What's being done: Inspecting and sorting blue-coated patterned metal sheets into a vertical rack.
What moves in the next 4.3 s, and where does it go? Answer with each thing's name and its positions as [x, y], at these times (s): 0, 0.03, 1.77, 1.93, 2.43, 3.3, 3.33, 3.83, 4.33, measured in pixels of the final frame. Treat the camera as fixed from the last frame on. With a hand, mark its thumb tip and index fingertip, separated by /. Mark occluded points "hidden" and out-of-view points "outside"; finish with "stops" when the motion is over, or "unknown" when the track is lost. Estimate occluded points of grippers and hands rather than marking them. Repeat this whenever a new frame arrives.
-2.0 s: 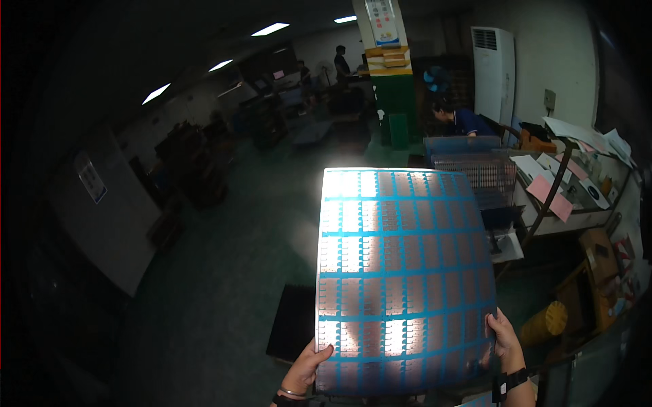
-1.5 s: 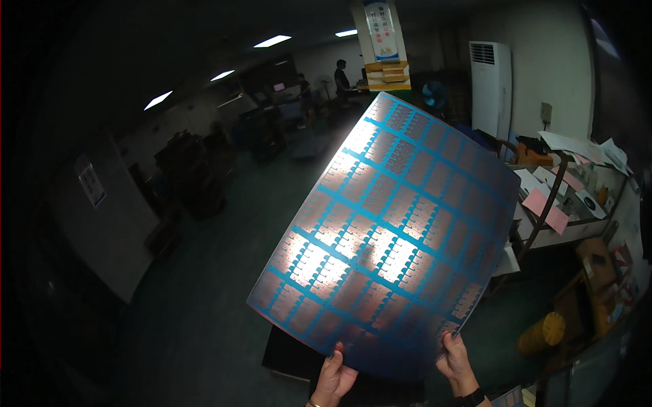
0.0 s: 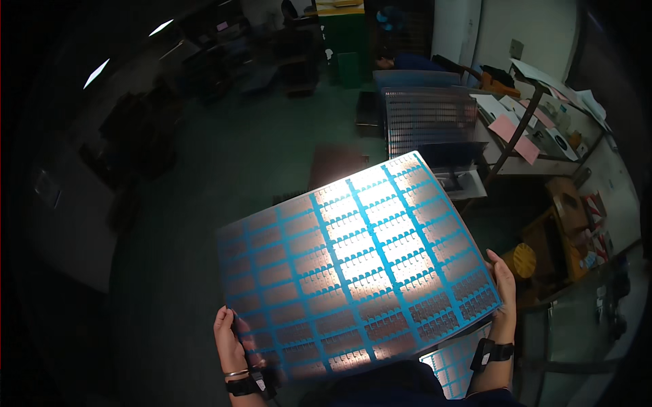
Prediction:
blue-coated patterned metal sheet: [351, 270] [353, 270] [381, 281] [388, 283] [374, 260] [380, 247] stops
left hand: [230, 310]/[232, 307] [229, 310]/[232, 308] [241, 293]/[245, 274] [250, 295]/[267, 276] [274, 296]/[273, 272] [287, 312]/[279, 283] [288, 313]/[280, 283] [285, 315]/[274, 289] [281, 315]/[272, 290]
right hand: [497, 261]/[488, 252] [497, 261]/[488, 252] [507, 236]/[502, 229] [515, 251]/[510, 243] [521, 275]/[512, 265] [506, 271]/[500, 266] [506, 272]/[500, 267] [506, 276]/[499, 271] [502, 277]/[497, 268]

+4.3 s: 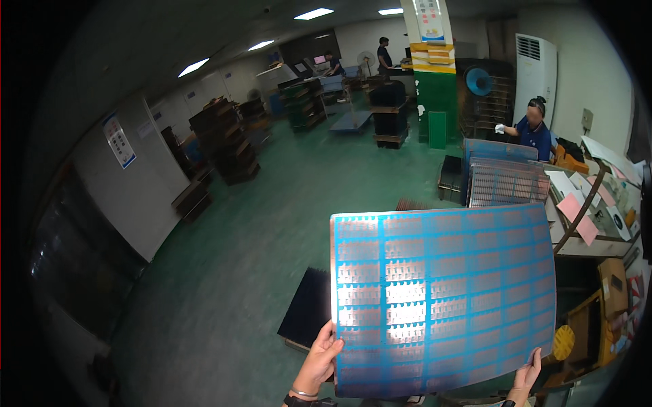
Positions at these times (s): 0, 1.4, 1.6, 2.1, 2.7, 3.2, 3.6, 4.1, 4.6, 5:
blue-coated patterned metal sheet: [445, 300] [547, 223] [527, 245] [458, 307] [461, 306] [458, 308] [446, 310] [439, 329] hidden hidden
blue-coated patterned metal sheet: hidden hidden hidden hidden hidden hidden hidden hidden [421, 303] [383, 271]
left hand: [343, 341]/[340, 319] [420, 336]/[428, 329] [415, 339]/[421, 334] [422, 352]/[427, 342] [422, 354]/[426, 344] [425, 357]/[425, 343] [425, 357]/[423, 342] [423, 363]/[419, 353] [398, 340]/[398, 327] [288, 325]/[297, 310]
right hand: [539, 350]/[536, 341] [519, 362]/[530, 347] [524, 367]/[532, 355] [465, 366]/[475, 339] [468, 364]/[478, 336] [465, 359]/[475, 328] [454, 340]/[462, 311] [439, 363]/[441, 341] [448, 361]/[452, 341] [452, 345]/[445, 330]

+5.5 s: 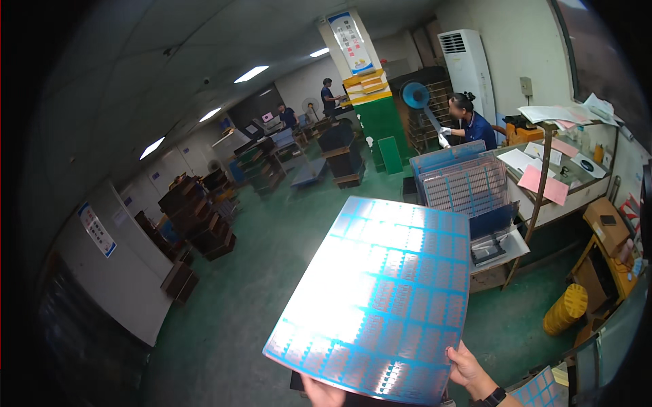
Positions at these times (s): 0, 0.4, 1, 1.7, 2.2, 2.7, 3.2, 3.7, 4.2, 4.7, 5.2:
blue-coated patterned metal sheet: [379, 295] [400, 290] [398, 313] [401, 326] [418, 333] [385, 334] [383, 284] [389, 304] [394, 314] [387, 310] [413, 299]
left hand: [307, 365]/[323, 354] [344, 363]/[361, 354] [302, 363]/[314, 363] [284, 355]/[290, 351] [297, 342]/[297, 336] [302, 362]/[318, 348] [347, 364]/[347, 349] [315, 368]/[316, 363] [305, 369]/[310, 374] [298, 371]/[305, 380] [284, 365]/[307, 354]
right hand: [448, 349]/[443, 332] [445, 362]/[442, 346] [528, 317]/[525, 308] [524, 312]/[524, 306] [548, 308]/[542, 301] [507, 317]/[494, 315] [495, 327]/[487, 315] [506, 323]/[495, 317] [491, 334]/[483, 326] [487, 342]/[479, 336] [496, 319]/[489, 309]

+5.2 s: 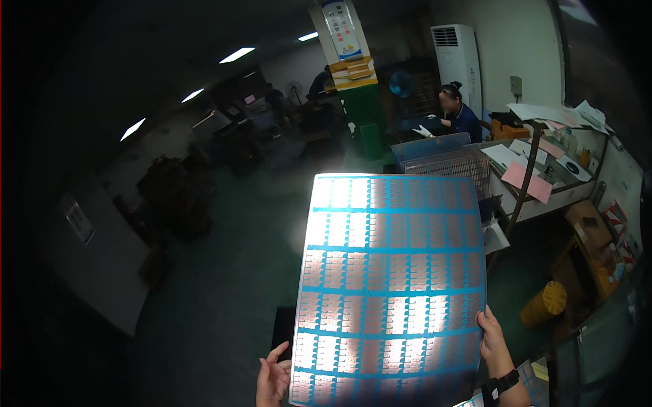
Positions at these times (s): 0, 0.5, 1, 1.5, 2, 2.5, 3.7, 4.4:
blue-coated patterned metal sheet: [392, 288] [385, 260] [381, 292] [377, 301] [382, 325] [417, 338] [441, 229] [412, 301]
left hand: [261, 356]/[284, 344] [310, 352]/[318, 342] [282, 364]/[285, 365] [276, 367]/[284, 368] [261, 365]/[271, 366] [277, 352]/[273, 345] [363, 341]/[361, 325] [401, 360]/[400, 347]
right hand: [478, 312]/[470, 301] [466, 322]/[458, 310] [516, 315]/[513, 300] [507, 323]/[503, 308] [499, 306]/[496, 300] [531, 260]/[520, 259] [489, 339]/[495, 319] [441, 359]/[444, 339]

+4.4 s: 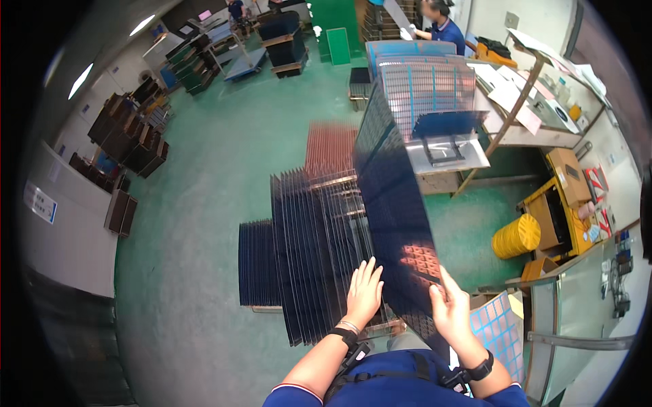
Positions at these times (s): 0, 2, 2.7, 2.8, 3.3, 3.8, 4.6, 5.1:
blue-coated patterned metal sheet: hidden [304, 227] [359, 205] [359, 207] [367, 234] [375, 237] [403, 280] [408, 253]
left hand: [381, 282]/[380, 267] [199, 313]/[209, 303] [251, 283]/[261, 268] [250, 283]/[258, 269] [245, 292]/[251, 285] [241, 295]/[252, 294] [231, 293]/[225, 287] [258, 284]/[278, 263]
right hand: [435, 288]/[437, 264] [421, 252]/[409, 236] [497, 230]/[495, 212] [503, 230]/[502, 212] [507, 255]/[510, 220] [502, 260]/[504, 224] [529, 209]/[524, 204] [536, 249]/[530, 244]

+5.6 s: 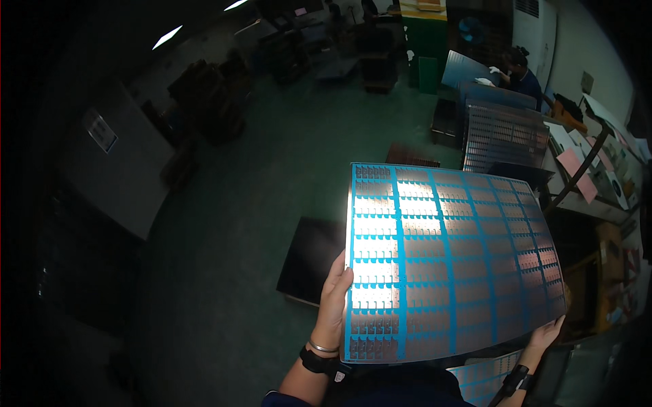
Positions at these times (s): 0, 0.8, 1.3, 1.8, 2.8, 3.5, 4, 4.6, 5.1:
blue-coated patterned metal sheet: [451, 263] [451, 248] [449, 240] [436, 231] [447, 251] [533, 190] [465, 234] [453, 254] [444, 255]
left hand: [354, 269]/[357, 248] [356, 287]/[354, 261] [341, 286]/[339, 264] [312, 282]/[308, 265] [316, 286]/[320, 278] [413, 294]/[421, 285] [423, 304]/[426, 294] [423, 307]/[421, 296] [424, 310]/[417, 304]
right hand: [561, 315]/[558, 306] [538, 303]/[535, 298] [531, 311]/[531, 301] [513, 325]/[517, 303] [500, 324]/[499, 307] [502, 321]/[503, 321] [474, 315]/[486, 286] [462, 310]/[471, 281] [450, 291]/[459, 260]

